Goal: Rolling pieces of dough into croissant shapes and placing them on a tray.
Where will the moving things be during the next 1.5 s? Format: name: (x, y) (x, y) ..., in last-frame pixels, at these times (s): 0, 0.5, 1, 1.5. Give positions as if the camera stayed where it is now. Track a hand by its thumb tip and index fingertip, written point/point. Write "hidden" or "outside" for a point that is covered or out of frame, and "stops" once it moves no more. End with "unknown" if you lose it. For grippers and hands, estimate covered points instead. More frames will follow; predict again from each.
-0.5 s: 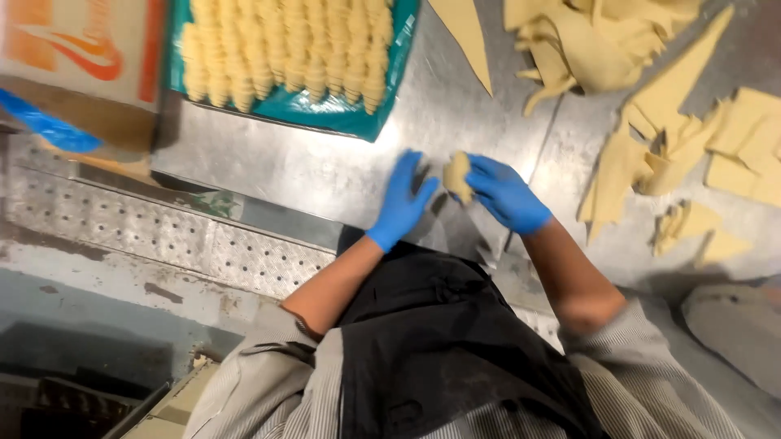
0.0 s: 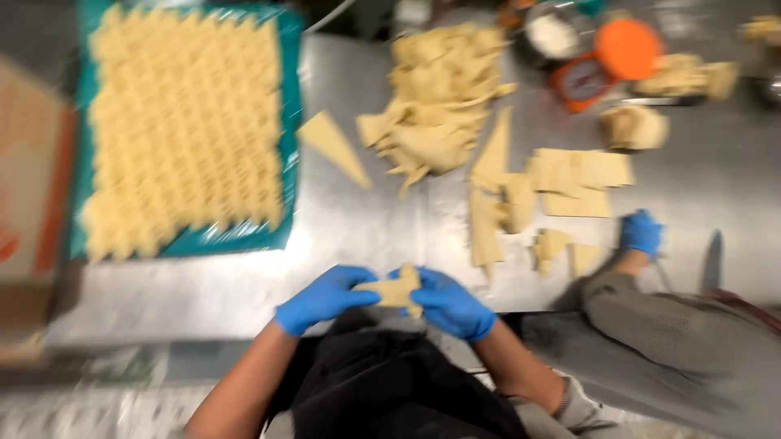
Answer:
partly rolled dough croissant: (406, 291) (452, 297) (479, 301) (354, 302)
left hand: (376, 296)/(380, 289) (408, 291)/(414, 284) (409, 284)/(415, 269) (299, 289)/(304, 278)
right hand: (417, 291)/(397, 274) (471, 309)/(443, 277) (495, 315)/(462, 272) (363, 312)/(340, 274)

